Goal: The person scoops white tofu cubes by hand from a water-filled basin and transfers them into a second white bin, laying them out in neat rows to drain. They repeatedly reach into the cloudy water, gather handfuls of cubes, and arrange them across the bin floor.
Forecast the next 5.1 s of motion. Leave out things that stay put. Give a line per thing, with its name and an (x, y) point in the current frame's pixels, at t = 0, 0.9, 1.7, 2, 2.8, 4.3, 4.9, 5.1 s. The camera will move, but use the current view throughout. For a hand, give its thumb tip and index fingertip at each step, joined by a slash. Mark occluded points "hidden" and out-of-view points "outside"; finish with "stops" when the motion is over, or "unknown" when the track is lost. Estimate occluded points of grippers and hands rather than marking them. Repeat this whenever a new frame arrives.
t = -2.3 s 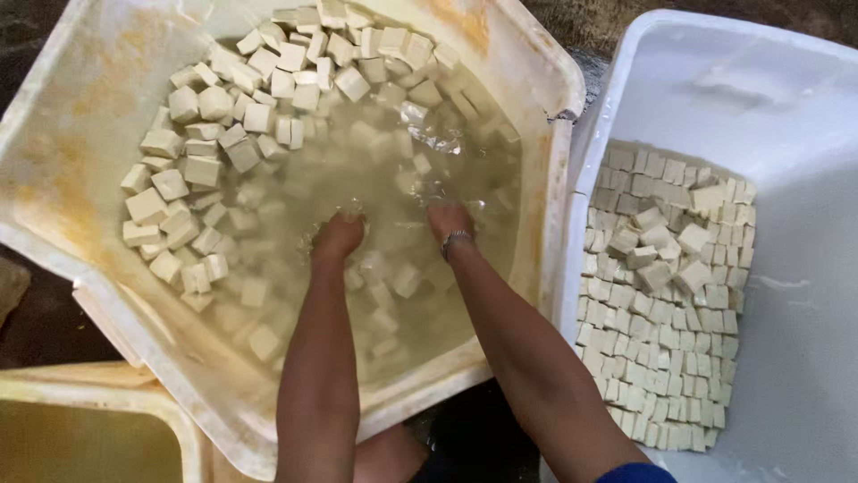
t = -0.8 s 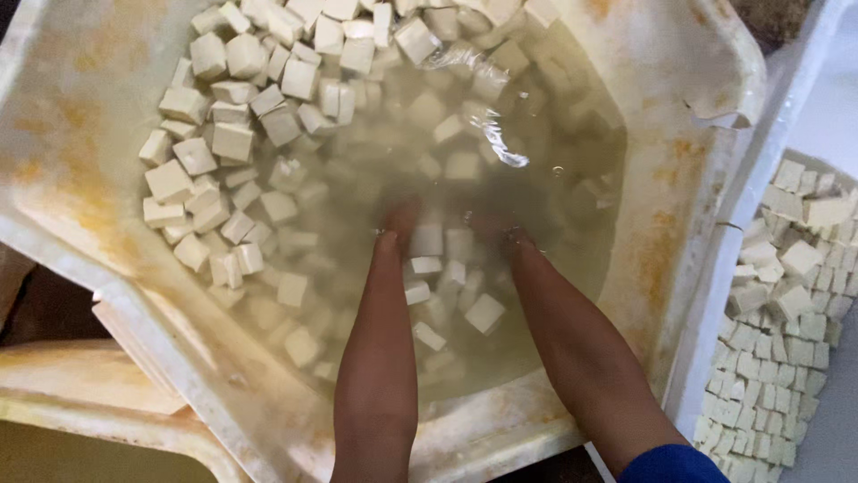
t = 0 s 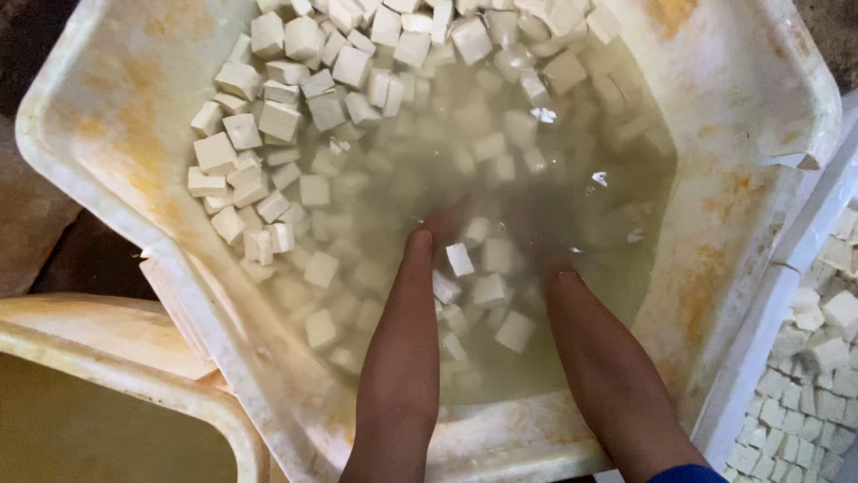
handful of white tofu cubes: (485, 262) (487, 260) (559, 232) (820, 178) (798, 352) hidden hidden hidden
left hand: (476, 184)/(471, 209) (489, 199)/(481, 213) (628, 148)/(550, 136) outside/(843, 89) outside/(822, 296) outside outside outside
right hand: (493, 188)/(512, 188) (501, 192)/(499, 200) (657, 167)/(564, 153) outside outside/(820, 301) outside outside outside

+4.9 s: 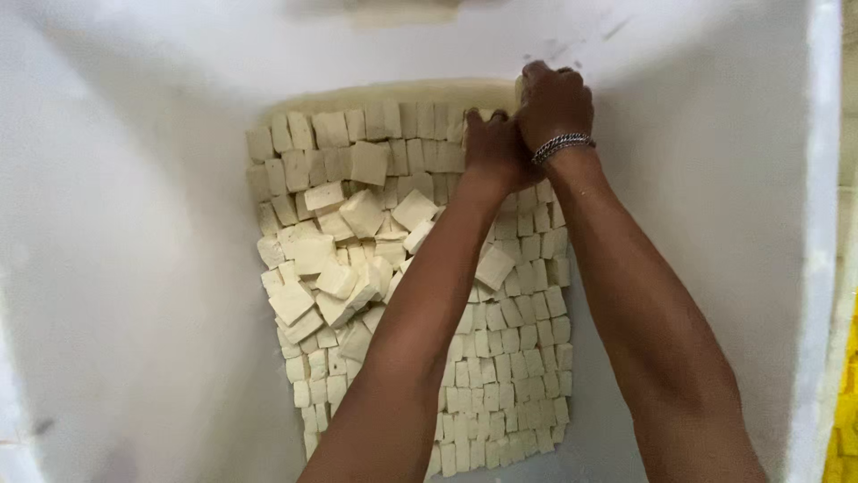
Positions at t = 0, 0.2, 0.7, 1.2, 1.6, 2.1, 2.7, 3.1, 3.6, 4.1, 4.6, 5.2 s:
small stack of white tofu cubes: hidden hidden hidden hidden hidden hidden (511, 236) (499, 260) (476, 268) (492, 220) (496, 200) (500, 201)
white tofu cube: hidden hidden hidden hidden hidden hidden hidden (431, 218) (424, 182) (431, 195) (434, 209) (478, 214)
left hand: (563, 166)/(538, 121) (562, 167)/(535, 133) (565, 173)/(535, 132) (556, 162)/(545, 102) (554, 156)/(547, 120) (492, 126)/(477, 115) (427, 235)/(422, 217) (429, 235)/(421, 200) (427, 192)/(417, 167) (429, 188)/(436, 179) (412, 160)/(447, 188) (483, 160)/(501, 208)
right hand: (518, 73)/(525, 65) (512, 86)/(529, 66) (504, 91)/(525, 79) (546, 68)/(535, 49) (531, 117)/(530, 90) (537, 108)/(520, 75) (502, 247)/(513, 225) (484, 274)/(502, 252) (489, 280)/(468, 259) (480, 230)/(493, 200) (485, 213)/(520, 184) (482, 233)/(512, 182)

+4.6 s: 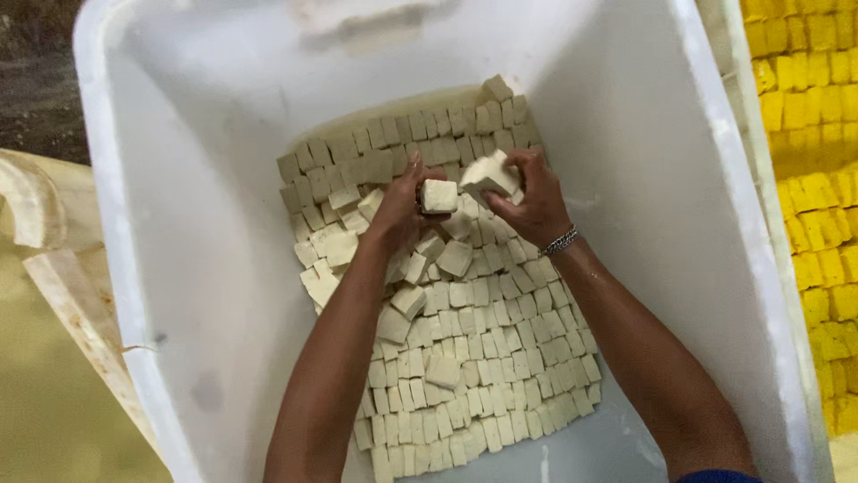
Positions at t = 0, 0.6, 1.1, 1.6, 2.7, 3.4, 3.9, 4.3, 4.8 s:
small stack of white tofu cubes: (489, 178) (493, 178) (457, 86) (460, 96) (459, 95) (459, 95) (459, 95) (459, 95) hidden
white tofu cube: (438, 196) (475, 191) hidden hidden hidden hidden hidden hidden hidden
small stack of white tofu cubes: hidden hidden hidden hidden (466, 241) (476, 239) (410, 196) (474, 144) (408, 96)
left hand: (412, 155)/(447, 180) (469, 139)/(496, 185) (470, 132)/(445, 112) (470, 150)/(456, 129) (383, 161)/(378, 144) (337, 146)/(324, 134) (343, 144)/(340, 133) (414, 122)/(400, 104) (427, 161)/(421, 129)
right hand: (482, 191)/(506, 159) (483, 208)/(500, 160) (470, 92)/(447, 78) (455, 126)/(438, 94) (468, 253)/(474, 240) (469, 238)/(488, 222) (415, 214)/(417, 190) (464, 155)/(491, 131) (424, 107)/(405, 97)

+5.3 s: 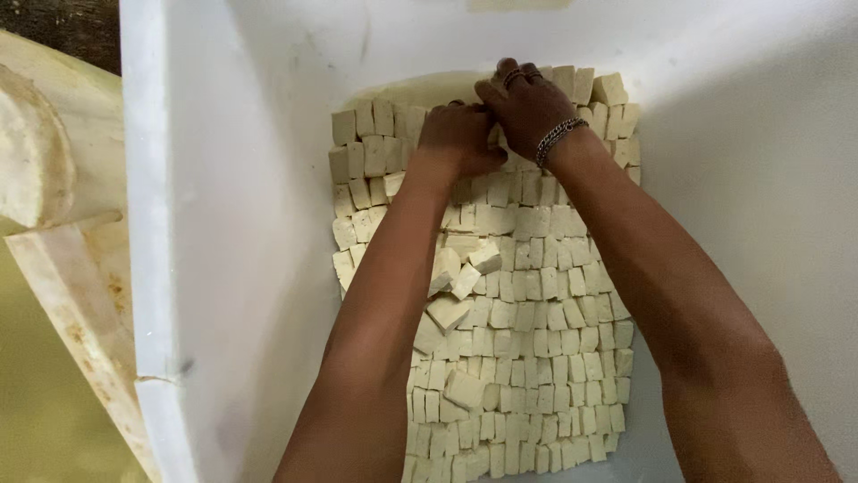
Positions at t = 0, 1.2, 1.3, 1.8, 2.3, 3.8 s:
small stack of white tofu cubes: hidden hidden (442, 163) (427, 201) (451, 184) (467, 66)
white tofu cube: hidden hidden hidden (387, 147) (401, 134) hidden
left hand: (498, 155)/(488, 132) (407, 94)/(405, 88) (403, 125)/(398, 110) (383, 128)/(373, 132) (386, 99)/(397, 99) (469, 138)/(457, 90)
right hand: (500, 112)/(480, 83) (423, 174)/(428, 132) (438, 174)/(440, 136) (425, 213)/(441, 190) (443, 175)/(459, 157) (482, 90)/(466, 67)

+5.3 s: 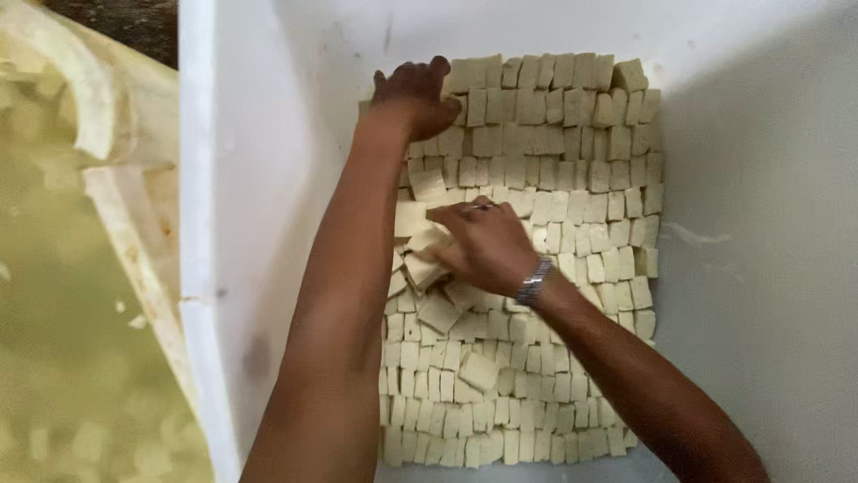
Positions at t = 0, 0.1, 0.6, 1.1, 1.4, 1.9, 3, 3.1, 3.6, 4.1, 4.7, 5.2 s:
small stack of white tofu cubes: (429, 243) (424, 240) (445, 253) (426, 259) (417, 271) (450, 66) (422, 88) (427, 76) hidden hidden hidden hidden
small stack of white tofu cubes: hidden hidden (428, 185) (428, 185) (428, 185) (428, 185) (428, 185) (428, 185) (434, 197) (415, 209) (448, 196) (407, 57)
left hand: (450, 104)/(438, 64) (434, 114)/(425, 80) (409, 125)/(398, 99) (404, 111)/(400, 95) (404, 108)/(399, 81) (441, 119)/(416, 111) (442, 125)/(398, 71) (444, 107)/(398, 67) (396, 50)/(391, 33) (412, 28)/outside (424, 98)/(402, 93) (443, 111)/(418, 111)
right hand: (439, 252)/(434, 220) (422, 260)/(427, 225) (457, 268)/(442, 248) (437, 282)/(417, 257) (439, 282)/(410, 273) (452, 100)/(456, 68) (434, 92)/(409, 52) (458, 88)/(418, 49) (454, 203)/(443, 187) (414, 217)/(422, 204) (445, 208)/(454, 183) (412, 85)/(412, 51)

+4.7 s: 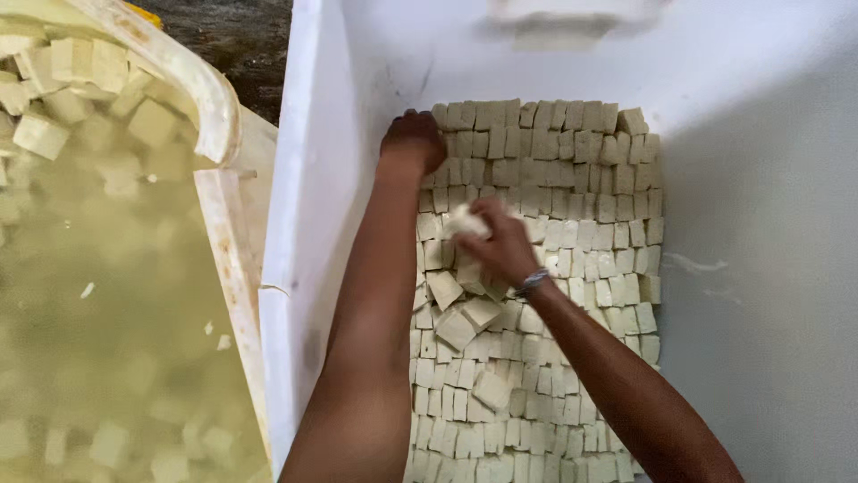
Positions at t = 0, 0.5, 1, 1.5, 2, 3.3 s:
small stack of white tofu cubes: (466, 224) (436, 102) (418, 120) (412, 122) (445, 116) hidden
left hand: (446, 137)/(426, 132) (462, 149)/(438, 149) (470, 159)/(439, 139) (470, 142)/(437, 130) (464, 161)/(428, 120) (461, 247)/(457, 233)
right hand: (462, 235)/(470, 213) (438, 126)/(440, 97) (434, 137)/(421, 125) (426, 130)/(428, 127) (472, 112)/(443, 103) (483, 275)/(488, 250)

